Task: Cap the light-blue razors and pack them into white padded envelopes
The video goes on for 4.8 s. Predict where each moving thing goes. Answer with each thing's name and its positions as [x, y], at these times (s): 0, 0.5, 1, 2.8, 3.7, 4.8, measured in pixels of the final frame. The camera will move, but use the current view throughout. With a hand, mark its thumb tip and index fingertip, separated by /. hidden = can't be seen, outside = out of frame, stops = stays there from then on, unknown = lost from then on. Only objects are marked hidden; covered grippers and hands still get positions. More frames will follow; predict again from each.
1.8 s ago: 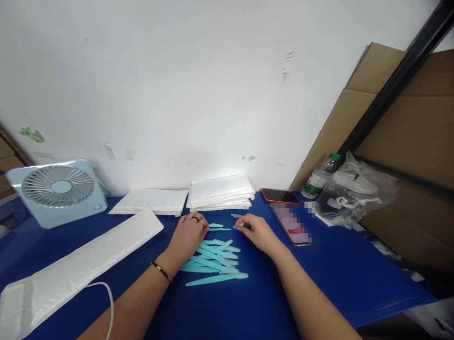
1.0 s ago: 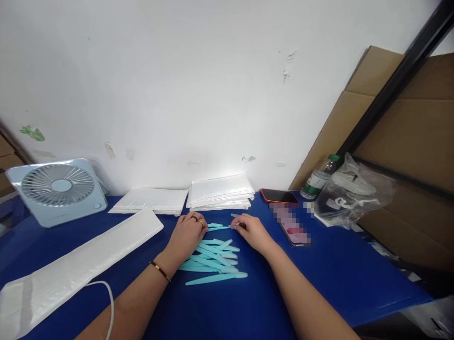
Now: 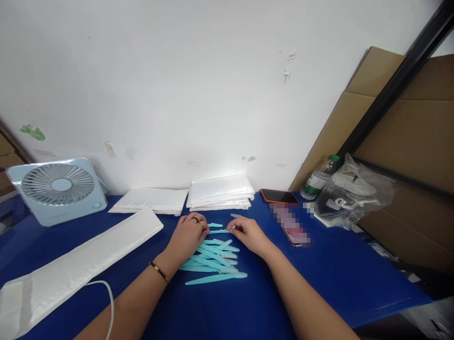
white padded envelope: [84, 265] [84, 265] [84, 265] [84, 265] [84, 265] [209, 282]
bunch of light-blue razors: [213, 261] [213, 261] [213, 261] [207, 248] [222, 254] [265, 231]
clear razor cap: [235, 215] [234, 217] [230, 229] hidden hidden hidden
left hand: [208, 229]/[208, 233] [202, 228]/[205, 224] [204, 228]/[208, 230] [217, 241]/[220, 232] [216, 249]/[216, 249] [203, 331]/outside
right hand: [233, 230]/[227, 231] [241, 220]/[236, 217] [232, 229]/[228, 229] [196, 236]/[192, 231] [224, 284]/[226, 270] [250, 242]/[247, 239]

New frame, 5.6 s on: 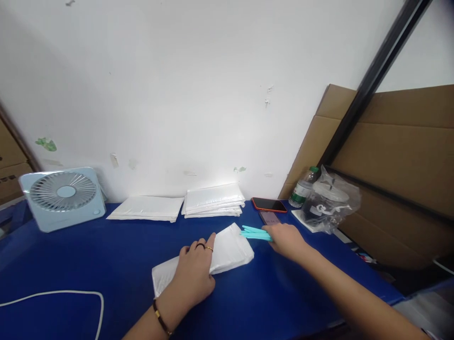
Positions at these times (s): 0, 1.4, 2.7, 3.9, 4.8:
white padded envelope: [207, 259] [192, 269] [230, 226] [216, 193] [207, 183]
bunch of light-blue razors: [262, 235] [235, 230] hidden hidden hidden
left hand: [206, 276]/[216, 236] [216, 254]/[216, 251] [221, 217]/[218, 197] [196, 201]/[206, 201] [184, 182]/[179, 174]
right hand: [273, 239]/[266, 236] [233, 239]/[219, 211] [241, 184]/[235, 181] [243, 193]/[236, 190] [233, 174]/[234, 169]

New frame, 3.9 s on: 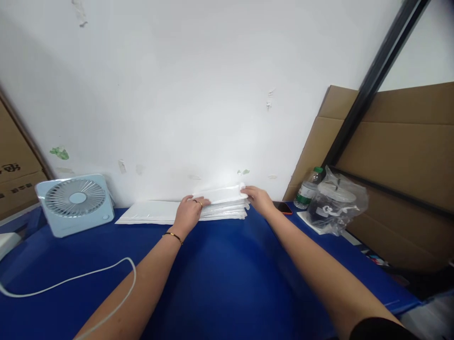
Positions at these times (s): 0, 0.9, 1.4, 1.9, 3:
white padded envelope: [221, 195] [212, 186] [218, 196] stops
white padded envelope: [149, 212] [149, 212] [155, 211] [155, 215] [201, 248]
left hand: [201, 204]/[211, 204] [190, 185]/[185, 178] [171, 221]/[176, 204] [174, 216]/[177, 204] [182, 258]/[199, 238]
right hand: [248, 195]/[240, 192] [238, 176]/[238, 172] [244, 188]/[244, 187] [205, 218]/[204, 221] [226, 239]/[227, 230]

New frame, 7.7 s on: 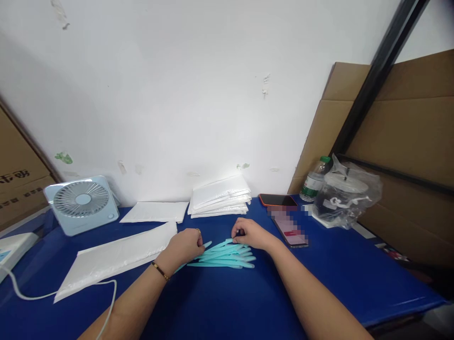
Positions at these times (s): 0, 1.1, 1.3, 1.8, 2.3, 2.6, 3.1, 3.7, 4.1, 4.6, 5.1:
left hand: [201, 248]/[199, 248] [218, 231]/[218, 223] [218, 240]/[216, 235] [212, 234]/[211, 230] [218, 239]/[215, 238] [219, 242]/[217, 247] [207, 240]/[209, 231] [213, 257]/[210, 254] [201, 242]/[200, 244] [217, 248]/[215, 245] [198, 241]/[200, 243]
right hand: [234, 241]/[232, 239] [239, 228]/[239, 227] [231, 237]/[233, 235] [240, 231]/[241, 227] [242, 247]/[241, 241] [236, 244]/[238, 241] [241, 230]/[240, 219] [233, 249]/[234, 246] [243, 233]/[244, 230] [244, 247]/[241, 246] [245, 235]/[244, 234]

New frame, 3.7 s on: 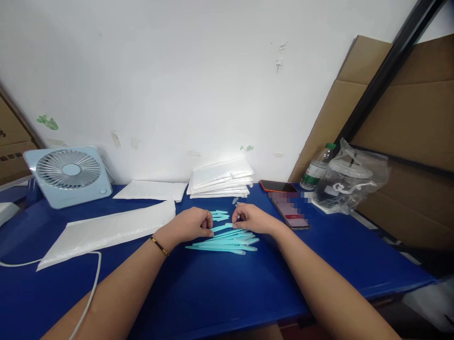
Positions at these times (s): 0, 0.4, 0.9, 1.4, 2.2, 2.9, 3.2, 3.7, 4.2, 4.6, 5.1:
left hand: [213, 234]/[209, 231] [200, 219]/[200, 221] [218, 224]/[215, 223] [198, 218]/[200, 220] [200, 221]/[200, 224] [214, 237]/[212, 237] [199, 224]/[199, 224] [218, 235]/[215, 236] [219, 244]/[216, 238] [221, 242]/[213, 244] [209, 223]/[205, 226]
right hand: [234, 227]/[234, 225] [244, 212]/[245, 211] [246, 226]/[242, 225] [247, 214]/[245, 214] [239, 219]/[241, 218] [239, 237]/[240, 235] [245, 219]/[245, 217] [241, 238]/[242, 234] [245, 219]/[246, 219] [241, 249]/[241, 244] [242, 217]/[243, 216]

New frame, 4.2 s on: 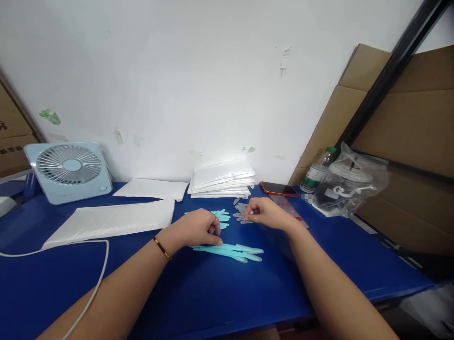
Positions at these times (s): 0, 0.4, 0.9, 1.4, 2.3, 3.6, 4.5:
light-blue razor: hidden [225, 247] [226, 242] [223, 238] hidden hidden hidden
light-blue razor: hidden hidden [220, 254] [220, 254] [220, 254] [218, 202] [224, 208]
clear razor cap: hidden hidden [242, 262] [242, 262] [242, 262] [251, 194] [236, 205]
left hand: [221, 243]/[217, 237] [223, 241]/[214, 243] [210, 222]/[206, 225] [221, 236]/[216, 238] [224, 247]/[220, 246] [216, 203]/[214, 210] [221, 208]/[219, 211]
right hand: [247, 219]/[247, 219] [243, 249]/[243, 245] [243, 217]/[244, 216] [241, 237]/[241, 233] [254, 252]/[251, 241] [252, 195]/[249, 194] [240, 202]/[235, 204]

